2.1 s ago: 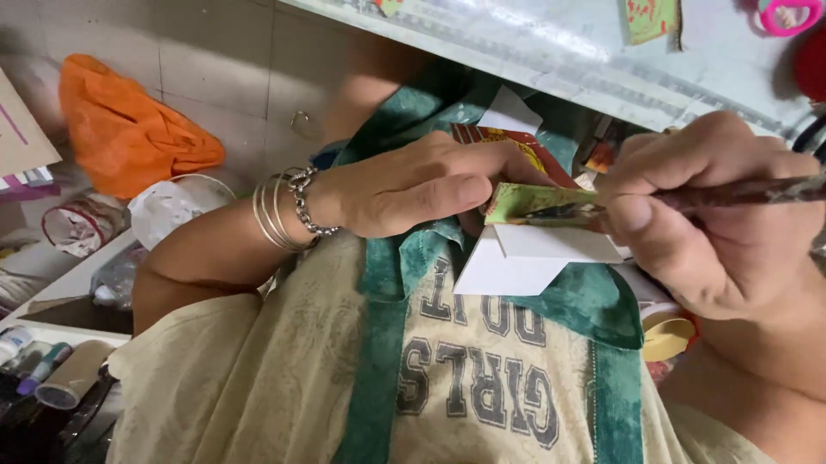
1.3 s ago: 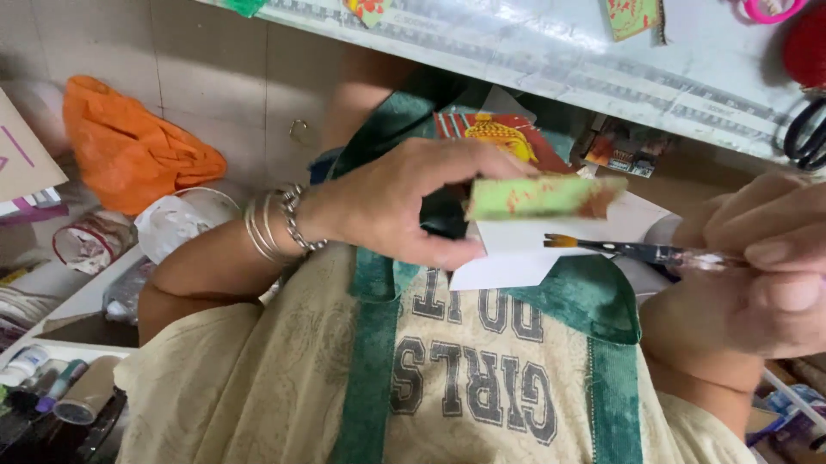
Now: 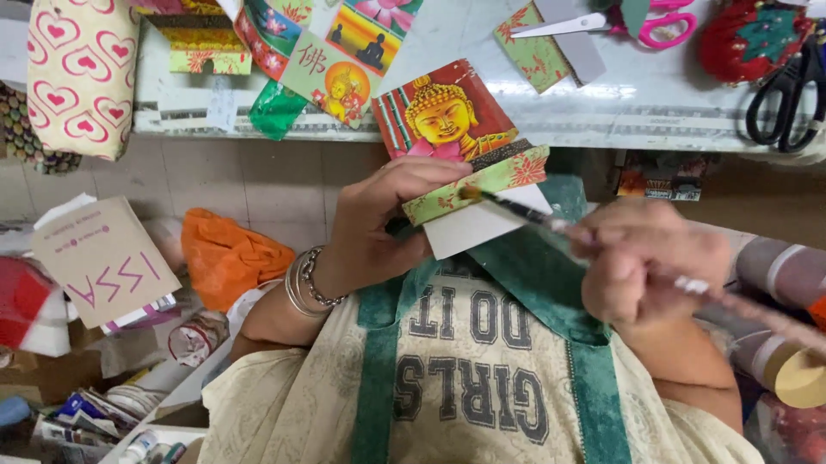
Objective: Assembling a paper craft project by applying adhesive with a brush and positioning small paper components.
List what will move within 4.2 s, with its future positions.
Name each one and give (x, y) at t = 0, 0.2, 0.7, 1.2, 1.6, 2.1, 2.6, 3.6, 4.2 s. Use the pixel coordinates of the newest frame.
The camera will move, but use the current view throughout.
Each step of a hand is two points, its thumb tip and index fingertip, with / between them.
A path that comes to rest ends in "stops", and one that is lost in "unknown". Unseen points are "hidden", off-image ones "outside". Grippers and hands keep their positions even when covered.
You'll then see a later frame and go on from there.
Buddha paper craft with green floral base: (462, 157) (459, 152) (463, 151) (467, 144) (473, 122) (462, 106) (470, 104) (487, 131) (492, 126)
paint-stained flat brush: (652, 271) (688, 245) (696, 207) (700, 210) (585, 287) (593, 292) (575, 301) (688, 248) (738, 226)
left hand: (454, 230)/(452, 189) (447, 220)/(448, 188) (459, 215)/(455, 178) (460, 205)/(458, 167) (469, 185)/(480, 152) (484, 180)/(485, 146) (483, 181)/(481, 146) (476, 207)/(474, 154) (485, 201)/(478, 152)
right hand: (612, 257)/(607, 263) (670, 223)/(640, 230) (697, 191)/(687, 191) (723, 212)/(680, 216) (570, 274)/(571, 266) (584, 274)/(590, 280) (552, 274)/(547, 309) (665, 215)/(643, 231) (746, 204)/(693, 239)

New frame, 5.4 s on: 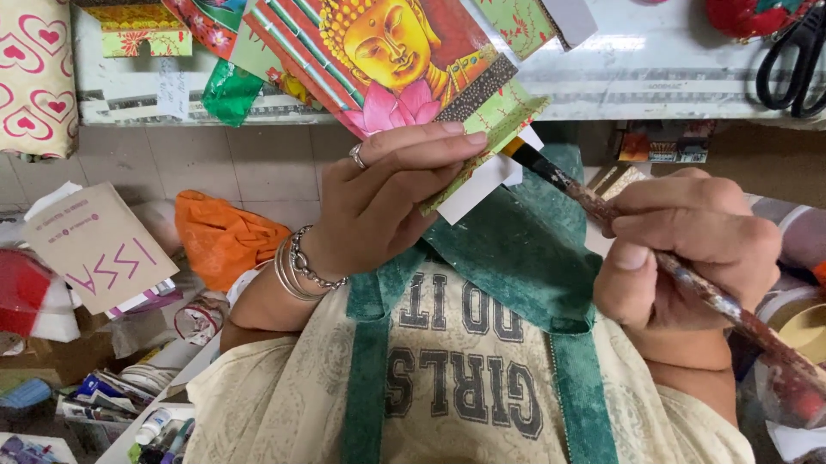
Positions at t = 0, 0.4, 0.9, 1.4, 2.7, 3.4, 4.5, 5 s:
Buddha paper craft with green floral base: (423, 80) (428, 84) (426, 87) (426, 85) (405, 78) (403, 77) (414, 86) (440, 91)
paint-stained flat brush: (671, 264) (672, 267) (696, 231) (697, 143) (724, 187) (661, 255) (695, 186) (749, 145)
left hand: (448, 190)/(459, 172) (439, 190)/(466, 169) (442, 195)/(464, 176) (461, 196)/(458, 179) (416, 167)/(448, 158) (410, 152)/(451, 156) (426, 173)/(459, 162) (453, 177)/(455, 176)
right hand: (620, 233)/(604, 241) (610, 233)/(597, 238) (650, 198)/(633, 200) (649, 140)/(621, 160) (725, 192)/(718, 177) (600, 202)/(621, 238) (662, 160)/(631, 162) (702, 178)/(703, 156)

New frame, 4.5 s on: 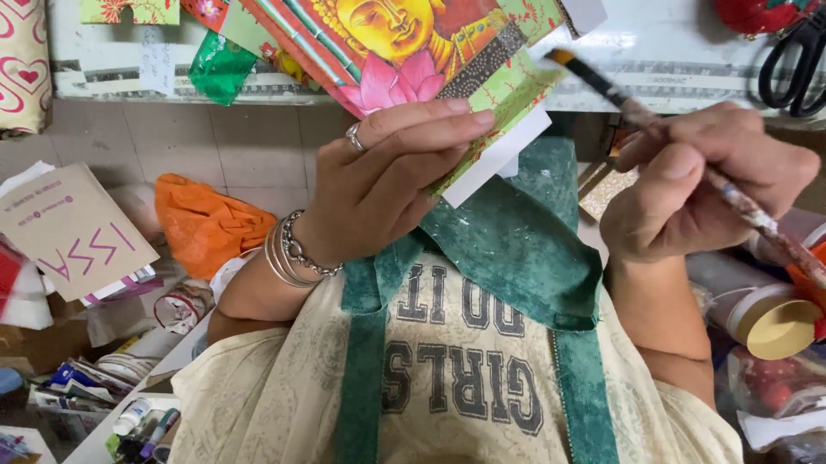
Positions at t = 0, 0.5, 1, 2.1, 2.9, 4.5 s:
Buddha paper craft with green floral base: (426, 62) (451, 69) (467, 86) (453, 79) (454, 74) (468, 45)
paint-stained flat brush: (712, 178) (770, 137) (623, 137) (670, 196) (631, 139) (738, 77)
left hand: (434, 156)/(469, 146) (460, 162)/(463, 161) (465, 177)/(468, 174) (441, 137)/(440, 150) (424, 120)/(431, 124) (402, 164)/(398, 158)
right hand: (683, 149)/(644, 152) (717, 170)/(723, 147) (544, 145)/(535, 173) (654, 190)/(660, 193) (569, 110)/(553, 124) (732, 63)/(710, 74)

